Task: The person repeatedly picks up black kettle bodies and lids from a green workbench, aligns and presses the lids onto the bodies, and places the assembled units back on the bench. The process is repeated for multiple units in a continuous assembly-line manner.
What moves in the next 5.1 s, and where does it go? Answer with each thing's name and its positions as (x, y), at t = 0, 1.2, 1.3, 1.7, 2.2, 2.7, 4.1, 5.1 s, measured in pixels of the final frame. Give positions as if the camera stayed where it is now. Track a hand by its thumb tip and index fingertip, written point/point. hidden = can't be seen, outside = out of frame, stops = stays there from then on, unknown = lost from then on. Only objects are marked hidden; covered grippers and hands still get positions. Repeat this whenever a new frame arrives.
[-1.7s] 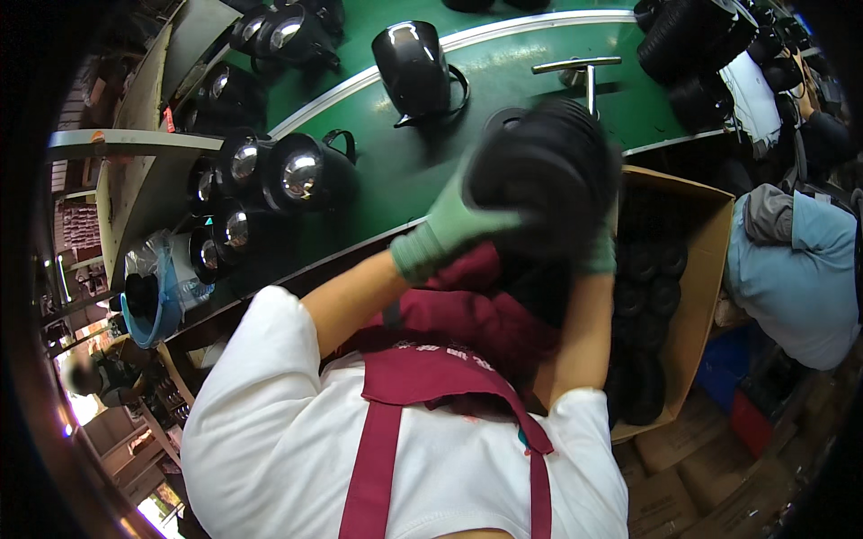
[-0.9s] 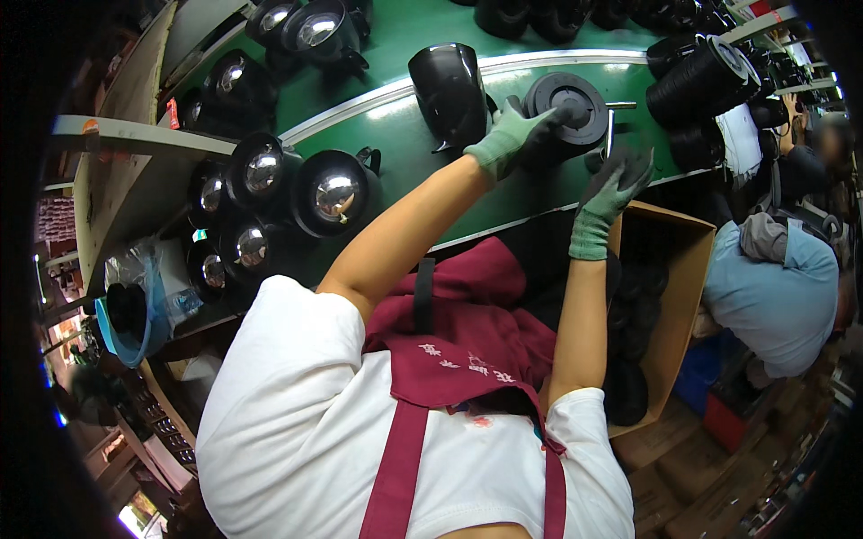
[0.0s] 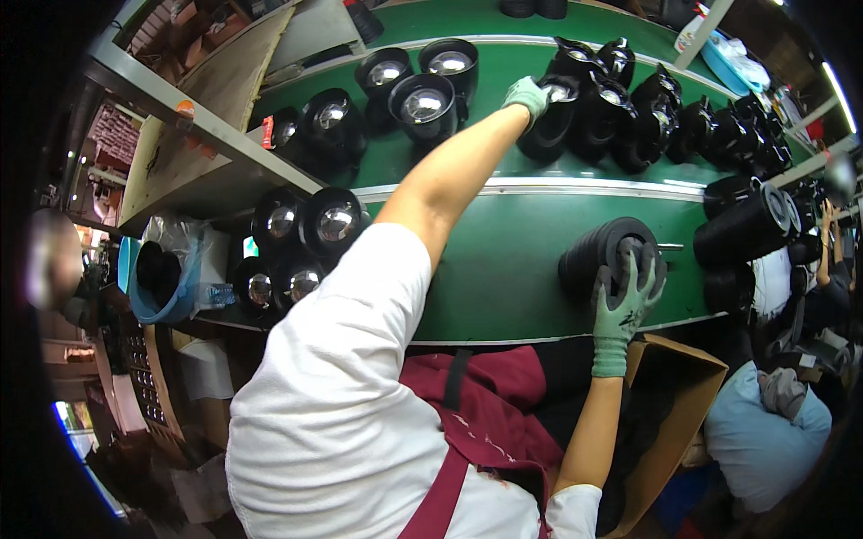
glossy black kettle: (425, 110) (534, 396) (525, 405) (494, 385) (493, 342) (477, 331) (490, 342) (498, 369)
black round lid: hidden hidden hidden hidden hidden hidden (605, 425) (582, 428)
left hand: (554, 88)/(536, 84) (442, 394)/(497, 357) (457, 397)/(503, 362) (450, 363)/(474, 349) (466, 363)/(481, 346) (461, 332)/(481, 329) (460, 358)/(481, 346) (464, 331)/(486, 312)
right hand: (601, 276)/(628, 248) (574, 446)/(606, 413) (568, 443)/(593, 416) (556, 441)/(573, 413) (637, 246)/(675, 219) (673, 249)/(713, 239) (587, 437)/(623, 411) (588, 443)/(602, 396)

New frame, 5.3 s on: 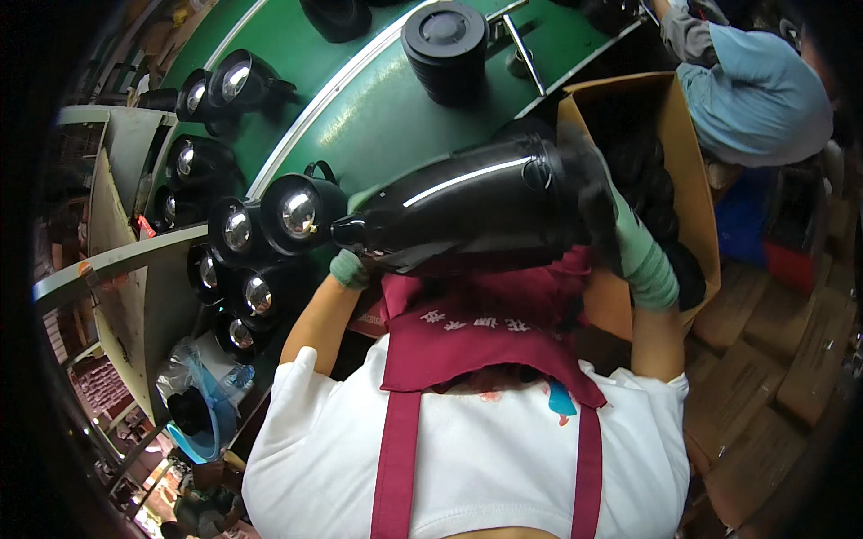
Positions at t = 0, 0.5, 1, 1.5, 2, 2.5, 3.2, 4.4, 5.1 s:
glossy black kettle: (458, 209) (474, 210) (463, 220) (475, 230) (466, 224) (467, 226) (484, 217) (483, 209) (490, 191)
black round lid: (569, 186) (582, 189) (556, 199) (571, 221) (554, 206) (559, 211) (591, 207) (596, 209) (605, 177)
small black round cap: hidden hidden hidden (609, 197) (567, 201) hidden hidden hidden hidden
left hand: (392, 213)/(398, 187) (413, 208)/(414, 177) (407, 225)/(412, 200) (424, 227)/(426, 197) (417, 231)/(417, 201) (404, 231)/(415, 217) (419, 198)/(425, 171) (421, 190)/(439, 161) (418, 177)/(426, 136)
right hand: (583, 212)/(574, 139) (563, 195)/(573, 121) (685, 170)/(665, 139) (598, 200)/(598, 175) (561, 217)/(559, 177) (652, 193)/(632, 150) (579, 196)/(572, 151) (583, 205)/(577, 156) (571, 197)/(596, 154)

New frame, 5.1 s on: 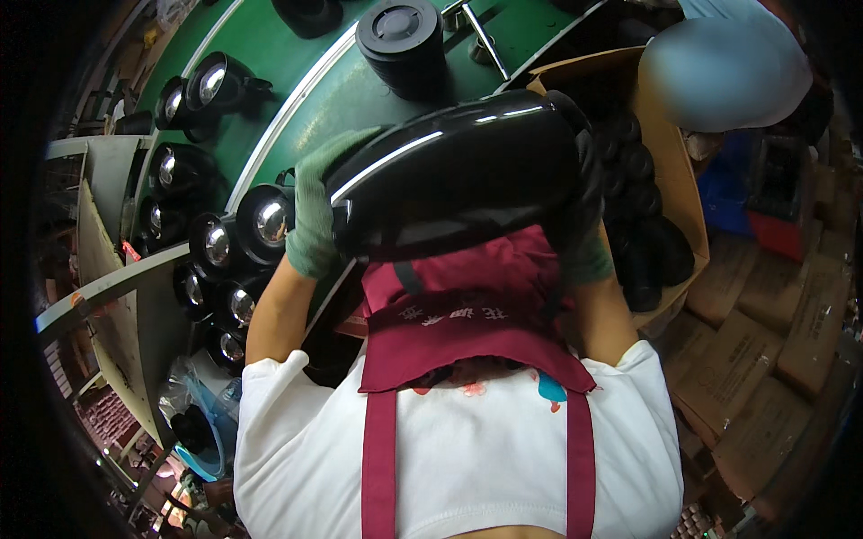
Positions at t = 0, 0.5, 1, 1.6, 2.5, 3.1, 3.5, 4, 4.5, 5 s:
glossy black kettle: (456, 178) (460, 191) (490, 196) (486, 172) (476, 186) (476, 204) (524, 227) (503, 218) (329, 131) (273, 60)
black round lid: (577, 151) (579, 182) (602, 200) (590, 192) (577, 183) (545, 206) (527, 214) (505, 209) hidden hidden
small black round cap: hidden hidden hidden hidden hidden hidden (531, 207) (511, 195) hidden hidden
left hand: (380, 171)/(385, 129) (376, 191)/(385, 159) (376, 195)/(402, 160) (366, 122)/(387, 102) (389, 115)/(413, 107) (412, 162)/(429, 159) (506, 256)/(508, 171) (503, 241)/(494, 184) (242, 98)/(297, 75) (236, 109)/(214, 93)
right hand: (544, 176)/(565, 129) (568, 178)/(556, 128) (586, 270)/(592, 165) (511, 224)/(534, 133) (557, 241)/(580, 165) (556, 164)/(530, 132) (545, 176)/(536, 173) (541, 200)/(536, 182) (424, 186)/(415, 97) (295, 35)/(303, 44)

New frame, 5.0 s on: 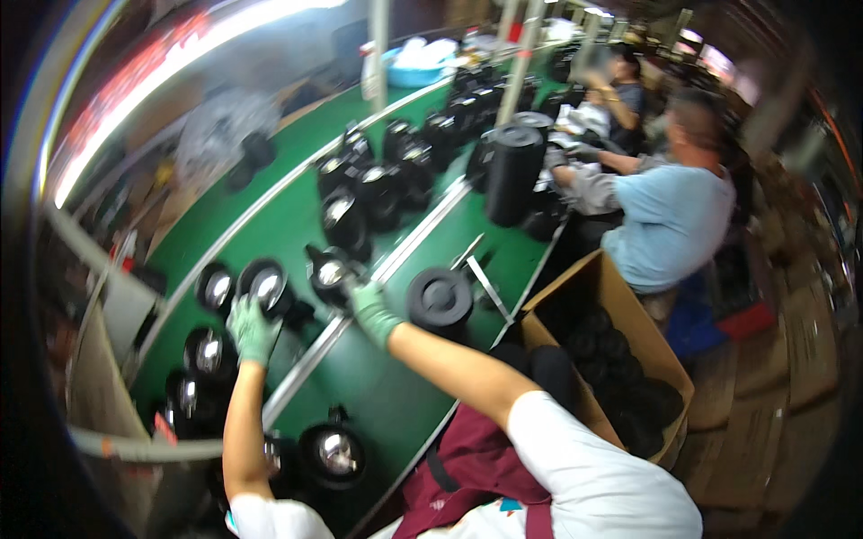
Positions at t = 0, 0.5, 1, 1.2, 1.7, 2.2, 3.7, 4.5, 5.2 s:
glossy black kettle: (334, 279) (334, 249) stops
glossy black kettle: (268, 290) (278, 288) (444, 352) (484, 377) (498, 440) (495, 414) (468, 438) (424, 461) (418, 440)
black round lid: hidden hidden hidden hidden hidden hidden (547, 421) (439, 322) (435, 329)
left hand: (289, 310)/(269, 284) (274, 323)/(265, 303) (329, 393)/(302, 343) (405, 425)/(405, 385) (448, 438)/(441, 407) (452, 432)/(456, 414) (417, 441)/(424, 424) (432, 470)/(416, 449) (418, 444)/(411, 431)
right hand: (356, 261)/(357, 268) (315, 296)/(325, 253) (486, 374)/(491, 333) (546, 394)/(555, 349) (560, 446)/(562, 413) (536, 442)/(551, 390) (538, 445)/(538, 380) (433, 338)/(432, 297) (565, 236)/(571, 227)

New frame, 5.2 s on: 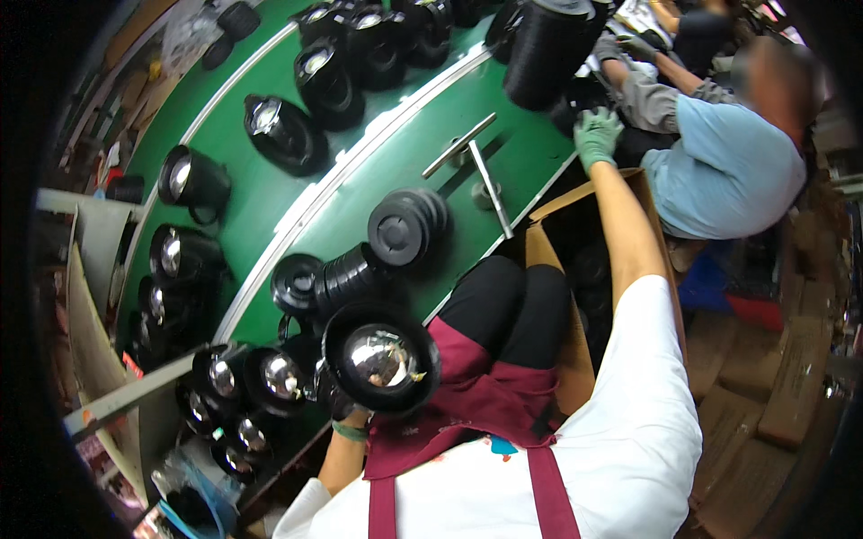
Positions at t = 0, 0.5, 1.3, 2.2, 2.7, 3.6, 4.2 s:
glossy black kettle: (375, 360) (378, 348) (396, 361) (420, 441) (411, 436) hidden hidden
black round lid: hidden (528, 168) (492, 348) (526, 389) (460, 332) (460, 332) (421, 313)
short stack of black round lids: (353, 276) (353, 276) (353, 276) (353, 276) (350, 319) (366, 288) (364, 305)
left hand: (375, 365)/(370, 347) (391, 357)/(390, 338) (371, 377)/(372, 352) (394, 437)/(398, 420) (379, 434)/(384, 423) unknown
right hand: (575, 123)/(583, 113) (551, 186)/(561, 172) (495, 405)/(497, 316) (435, 364)/(435, 312) (355, 333)/(356, 276) (385, 256)/(383, 237) (416, 332)/(418, 274)

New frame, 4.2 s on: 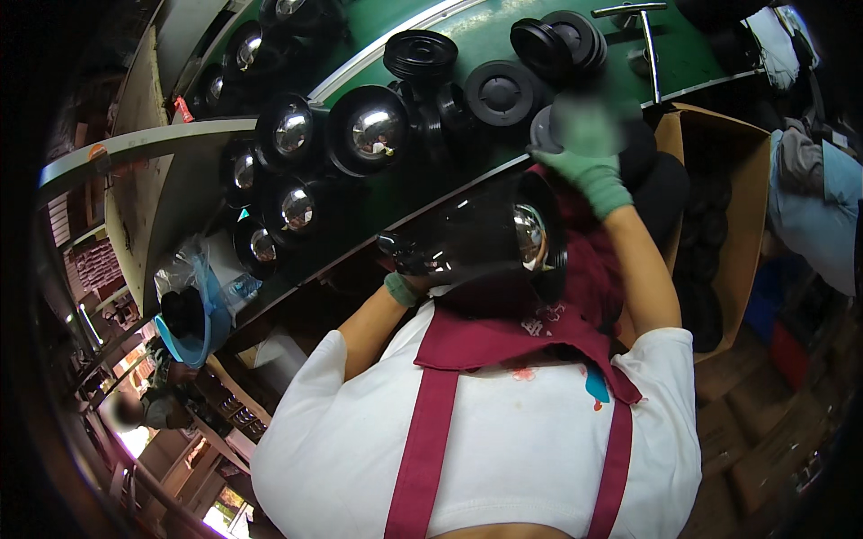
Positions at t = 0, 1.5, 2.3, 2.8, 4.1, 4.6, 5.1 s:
glossy black kettle: hidden (594, 204) (603, 214) (588, 208) (617, 207) (656, 251) (628, 231)
black round lid: (556, 132) (703, 243) (711, 255) (684, 237) (689, 227) hidden hidden
right hand: (537, 154)/(562, 99) (711, 258)/(706, 194) (708, 281)/(723, 213) (678, 263)/(689, 216) (666, 228)/(684, 202) (659, 245)/(666, 216) (661, 215)/(671, 182)

